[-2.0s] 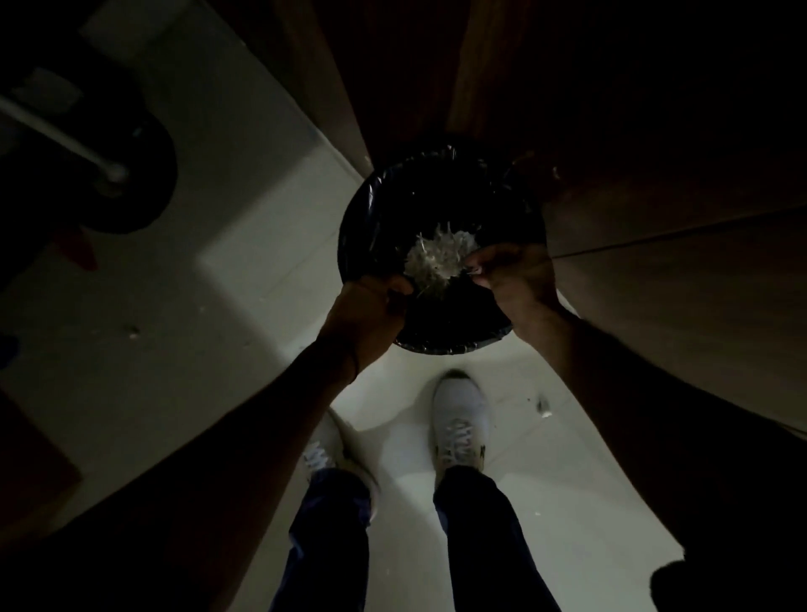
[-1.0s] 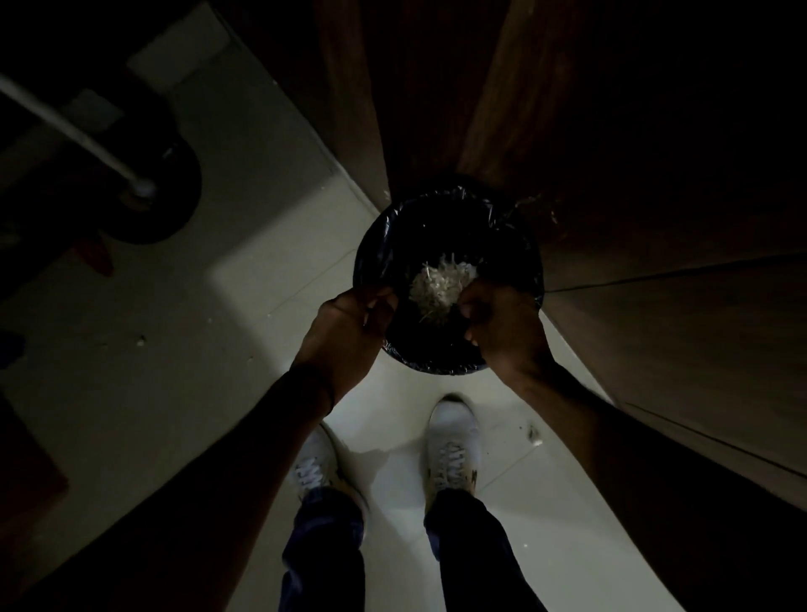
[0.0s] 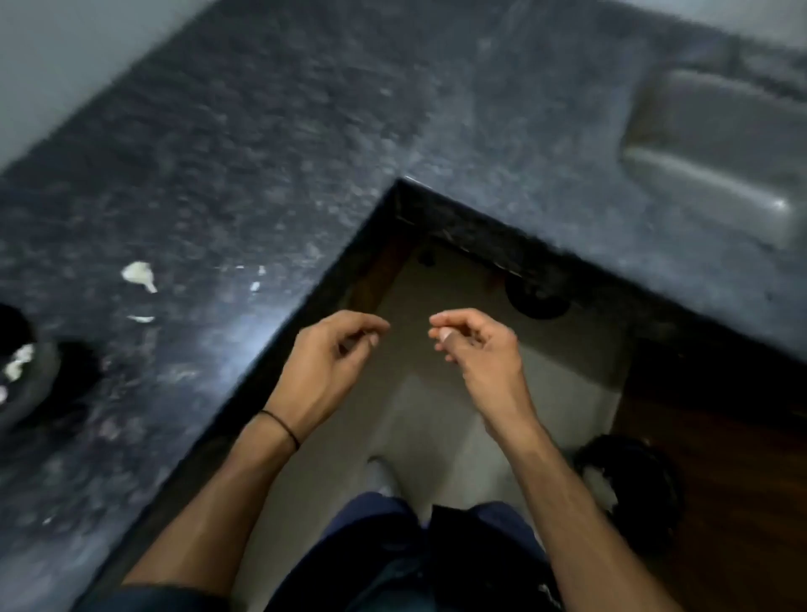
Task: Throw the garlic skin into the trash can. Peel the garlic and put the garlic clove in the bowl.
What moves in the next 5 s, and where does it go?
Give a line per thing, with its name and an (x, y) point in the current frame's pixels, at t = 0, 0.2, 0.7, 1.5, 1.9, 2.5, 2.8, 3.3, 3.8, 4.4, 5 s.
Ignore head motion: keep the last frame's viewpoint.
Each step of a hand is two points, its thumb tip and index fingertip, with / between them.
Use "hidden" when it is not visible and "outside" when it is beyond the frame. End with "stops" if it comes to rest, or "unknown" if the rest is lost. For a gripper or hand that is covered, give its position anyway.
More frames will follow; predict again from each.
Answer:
garlic bulb: (139, 274) (139, 274) (139, 274) (139, 274) (139, 274) (139, 274) (140, 271) (126, 270) (124, 259) (116, 253) (114, 259)
left hand: (371, 338)/(387, 330) (269, 320)/(283, 311) (173, 296)/(180, 281) (145, 314)/(147, 308) outside (77, 315)/(80, 304) (151, 328)/(147, 315) (131, 312)/(125, 297) (127, 273)/(106, 260) (127, 262)/(116, 253) (125, 261)/(119, 264)
right hand: (442, 333)/(431, 326) (345, 280)/(327, 273) (233, 236)/(219, 239) (180, 254)/(169, 262) (183, 256)/(171, 264) (173, 252)/(167, 260) (140, 263)/(138, 248) (133, 272)/(111, 259) (134, 254)/(116, 247) (120, 237)/(116, 242) (117, 243)/(123, 248)

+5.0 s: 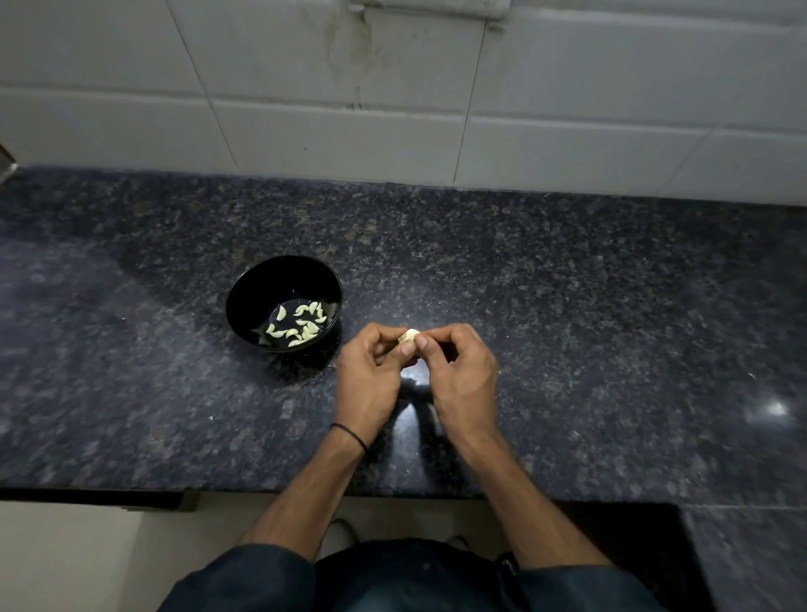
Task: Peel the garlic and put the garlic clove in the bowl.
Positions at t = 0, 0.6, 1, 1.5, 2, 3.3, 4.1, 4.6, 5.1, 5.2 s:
garlic bulb: (410, 337) (400, 338) (400, 335) (383, 330) (375, 342) (422, 333) (428, 334) stops
garlic clove: hidden hidden hidden hidden hidden (443, 329) (481, 339) (479, 334) (472, 340) (470, 344)
left hand: (413, 343)/(408, 339) (402, 348)/(401, 343) (401, 344)/(397, 339) (387, 340)/(385, 334) (378, 351)/(372, 346) (427, 335)/(423, 334) (428, 329)/(424, 323) (466, 339)/(471, 344) (456, 342)/(464, 343) (456, 347)/(463, 346)
right hand: (424, 335)/(423, 340) (415, 339)/(414, 346) (410, 335)/(409, 330) (396, 331)/(391, 322) (386, 342)/(378, 332) (448, 325)/(440, 321) (481, 341)/(473, 330) (483, 334)/(479, 328) (487, 341)/(478, 344) (484, 348)/(476, 345)

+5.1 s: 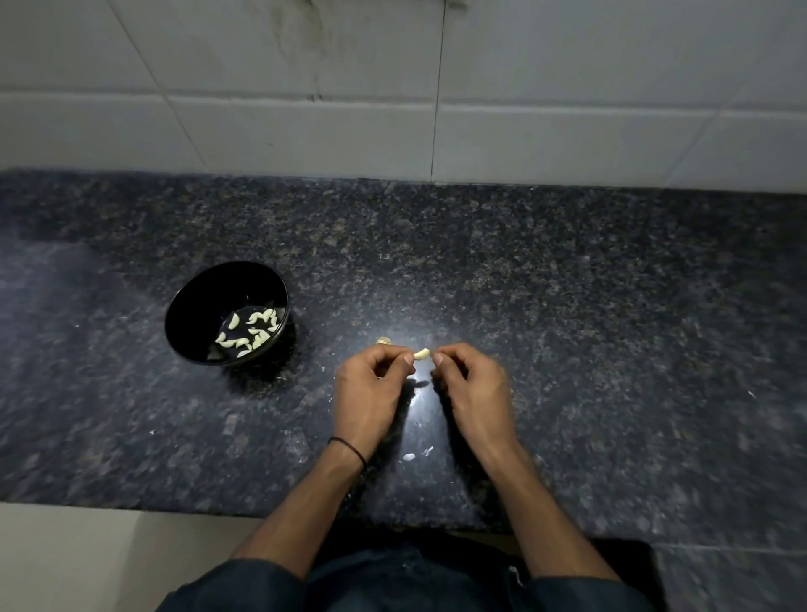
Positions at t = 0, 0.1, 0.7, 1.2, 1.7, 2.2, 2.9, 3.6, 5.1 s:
garlic clove: (422, 355) (421, 359) (423, 370) (435, 361) (435, 361) (425, 361) (351, 357) (342, 365) (342, 365)
bits of garlic skin: hidden hidden hidden hidden hidden hidden (433, 378) (417, 445) (407, 442)
left hand: (407, 356)/(415, 357) (408, 361)/(415, 361) (414, 365)/(419, 373) (412, 376)/(429, 371) (426, 374)/(434, 354) (417, 363)/(423, 370) (352, 362)/(349, 366) (337, 405)/(339, 390) (349, 436)/(355, 431)
right hand: (442, 355)/(431, 359) (438, 362)/(430, 359) (433, 361)/(424, 365) (441, 356)/(433, 358) (445, 353)/(440, 358) (436, 358)/(428, 363) (453, 354)/(441, 340) (431, 451)/(420, 435) (416, 442)/(403, 435)

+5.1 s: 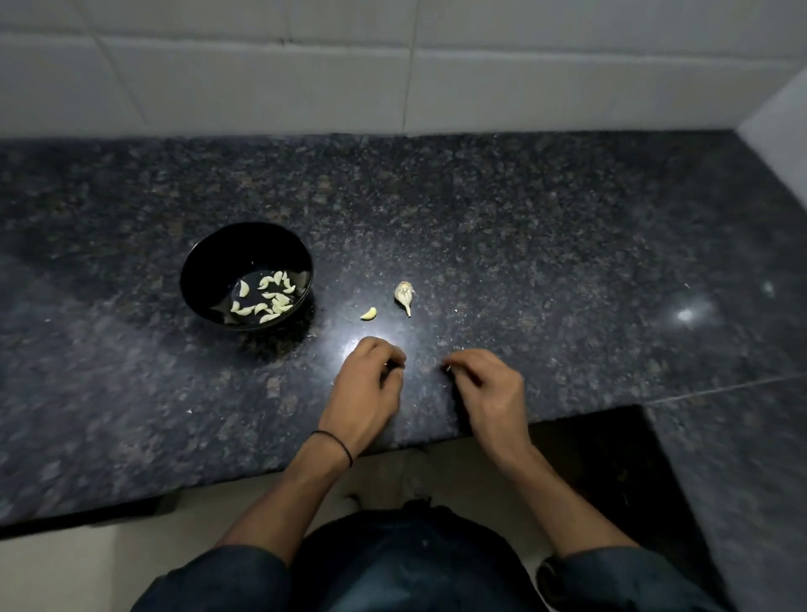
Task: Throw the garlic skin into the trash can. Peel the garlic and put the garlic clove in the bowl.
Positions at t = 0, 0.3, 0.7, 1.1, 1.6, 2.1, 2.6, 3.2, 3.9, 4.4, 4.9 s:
bits of garlic skin: (449, 367) (484, 365) (605, 515) outside outside outside hidden hidden hidden hidden hidden
left hand: (397, 373)/(403, 366) (414, 359)/(424, 358) (550, 480)/(565, 484) outside outside outside outside outside (465, 489)/(485, 483) (361, 341)/(374, 329) (371, 308)/(371, 310)
right hand: (458, 365)/(446, 361) (483, 369)/(490, 354) (609, 524)/(621, 508) outside outside outside outside outside (525, 513)/(528, 498) (436, 318)/(431, 312) (397, 299)/(403, 283)

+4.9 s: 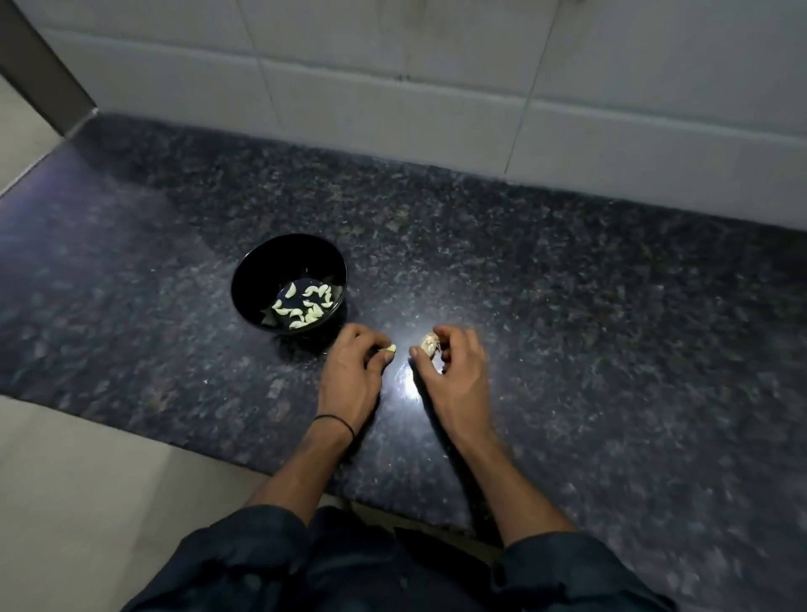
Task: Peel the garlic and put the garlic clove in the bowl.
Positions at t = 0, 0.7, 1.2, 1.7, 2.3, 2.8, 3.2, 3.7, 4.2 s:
garlic bulb: (430, 343) (428, 343) (427, 342) (416, 342) (412, 343) (410, 345) (410, 348) (423, 337) (428, 334)
left hand: (389, 350)/(388, 351) (307, 296)/(309, 293) (318, 294)/(324, 287) (403, 349)/(412, 341) (400, 353)/(410, 337) (400, 353)/(408, 334) (411, 355)/(415, 337) (426, 346)/(426, 333) (432, 344)/(431, 334)
right hand: (417, 350)/(431, 335) (424, 348)/(428, 332) (425, 349)/(428, 332) (415, 353)/(427, 341) (414, 352)/(418, 338) (420, 354)/(420, 338) (426, 354)/(420, 351) (437, 342)/(434, 347) (441, 343)/(438, 347)

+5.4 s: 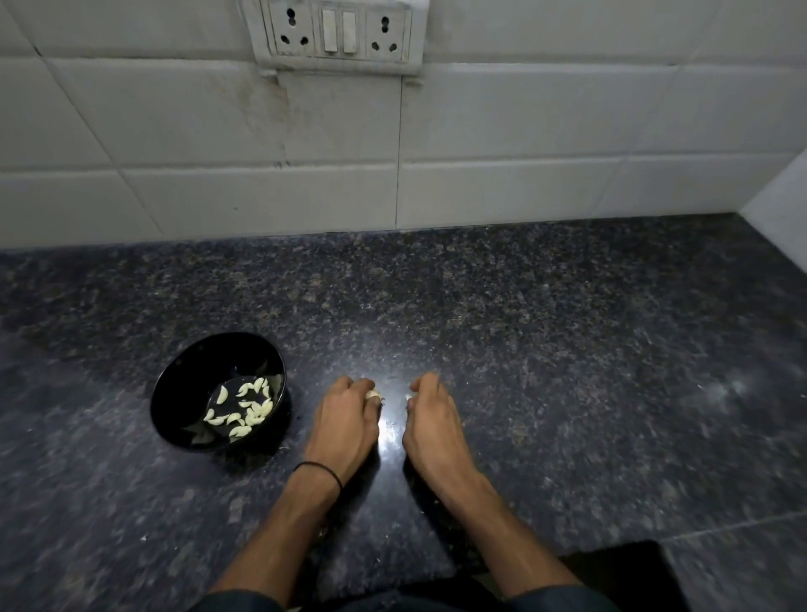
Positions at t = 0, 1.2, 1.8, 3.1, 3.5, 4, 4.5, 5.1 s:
garlic clove: (409, 397) (396, 447) (403, 444) (394, 440) (389, 438) (391, 440) (398, 427) (398, 431)
left hand: (374, 394)/(375, 396) (385, 449)/(390, 449) (390, 446)/(397, 451) (375, 442)/(382, 448) (374, 440)/(381, 446) (375, 440)/(381, 448) (382, 442)/(385, 440) (391, 437)/(389, 425)
right hand: (415, 399)/(410, 386) (408, 441)/(401, 445) (413, 438)/(411, 443) (414, 434)/(408, 441) (406, 435)/(409, 435) (400, 429)/(400, 441) (409, 419)/(408, 433) (408, 424)/(406, 435)

